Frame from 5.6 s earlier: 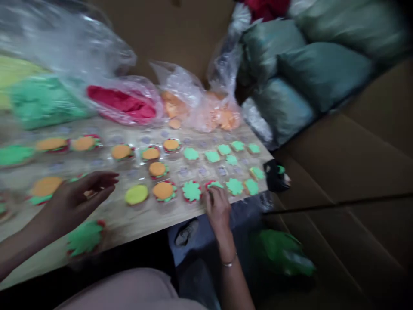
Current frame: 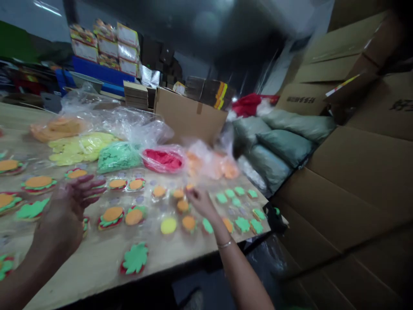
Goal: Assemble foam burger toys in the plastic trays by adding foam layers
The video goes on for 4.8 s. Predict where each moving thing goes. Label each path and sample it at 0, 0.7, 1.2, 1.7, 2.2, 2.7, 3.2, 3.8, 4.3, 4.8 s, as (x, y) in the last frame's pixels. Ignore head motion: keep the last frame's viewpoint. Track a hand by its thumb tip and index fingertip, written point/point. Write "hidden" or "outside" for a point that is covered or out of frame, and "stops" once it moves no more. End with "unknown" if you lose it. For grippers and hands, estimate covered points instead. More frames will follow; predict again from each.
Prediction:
stack of red foam slices: hidden hidden (168, 163) (163, 171) (127, 222) (82, 260) (81, 253) (79, 254) (85, 247) (72, 246)
left hand: (72, 182)/(92, 182) (160, 172)/(164, 166) (166, 166)/(165, 164) (164, 166)/(166, 167) (123, 220)/(125, 212) (83, 250)/(86, 241) (81, 248)/(81, 240) (80, 245)/(83, 244) (83, 242)/(79, 236) (69, 242)/(71, 229)
right hand: (188, 196)/(186, 198) (171, 166)/(174, 167) (173, 168)/(171, 167) unknown

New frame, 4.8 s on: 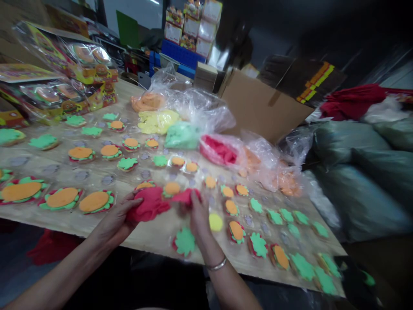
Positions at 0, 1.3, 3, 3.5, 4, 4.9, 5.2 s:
stack of red foam slices: (148, 204) (148, 192) hidden hidden (162, 208) (165, 208) (169, 205)
small bunch of red foam slices: (187, 197) (174, 207) (228, 167) hidden hidden hidden hidden
left hand: (147, 200)/(148, 189) (149, 189)/(148, 176) unknown
right hand: (189, 192)/(188, 196) (174, 213)/(175, 202) (225, 164)/(226, 165) unknown

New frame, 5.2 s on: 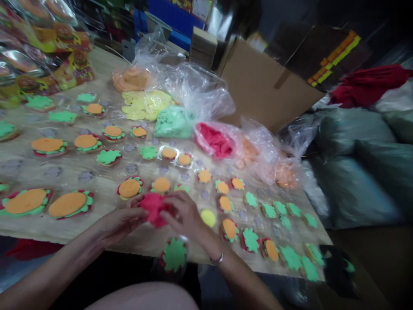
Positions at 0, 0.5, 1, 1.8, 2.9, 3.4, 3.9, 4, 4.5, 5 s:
stack of red foam slices: (154, 208) (158, 213) (165, 216) (169, 214) (192, 203) (220, 208) (236, 217) (234, 217) (237, 212) (240, 208)
left hand: (152, 213)/(153, 199) (158, 212)/(152, 196) (168, 218)/(172, 213) (172, 212)/(172, 207) (193, 196)/(193, 190) (223, 208)/(219, 198) (248, 215)/(241, 206) (250, 212)/(241, 205) (254, 212)/(244, 205) (259, 210)/(248, 196)
right hand: (161, 212)/(159, 204) (161, 210)/(158, 215) (171, 211)/(167, 209) (177, 207)/(180, 204) (206, 205)/(206, 196) (237, 212)/(241, 207) (247, 219)/(246, 207) (250, 216)/(246, 207) (249, 210)/(249, 203) (245, 206)/(245, 199)

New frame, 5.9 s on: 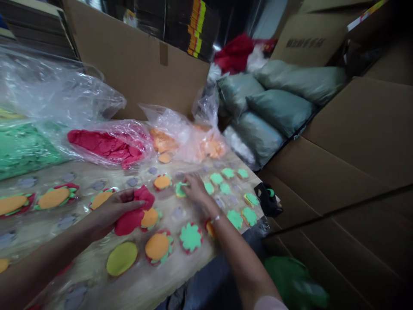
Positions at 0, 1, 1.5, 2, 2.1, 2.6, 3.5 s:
stack of red foam slices: (132, 214) (153, 214) (122, 209) outside outside outside hidden
green foam lettuce piece: (181, 189) (172, 198) (182, 187) (185, 189) stops
left hand: (150, 202)/(149, 196) (174, 198)/(171, 196) (144, 192)/(140, 186) outside outside outside outside
right hand: (185, 186)/(184, 184) (174, 198)/(174, 196) (188, 189)/(187, 182) (72, 291)/(66, 301) (56, 288)/(52, 290) (88, 235)/(87, 231) (42, 279)/(41, 268)

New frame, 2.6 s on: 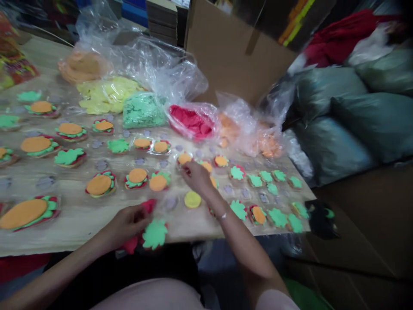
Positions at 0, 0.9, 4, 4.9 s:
green foam lettuce piece: (256, 180) (256, 180) (255, 176) (281, 178)
left hand: (154, 219)/(145, 224) (139, 182)/(137, 182) unknown
right hand: (180, 173)/(179, 171) (157, 187)/(157, 181) (261, 178)/(255, 175) (281, 182)/(282, 180)

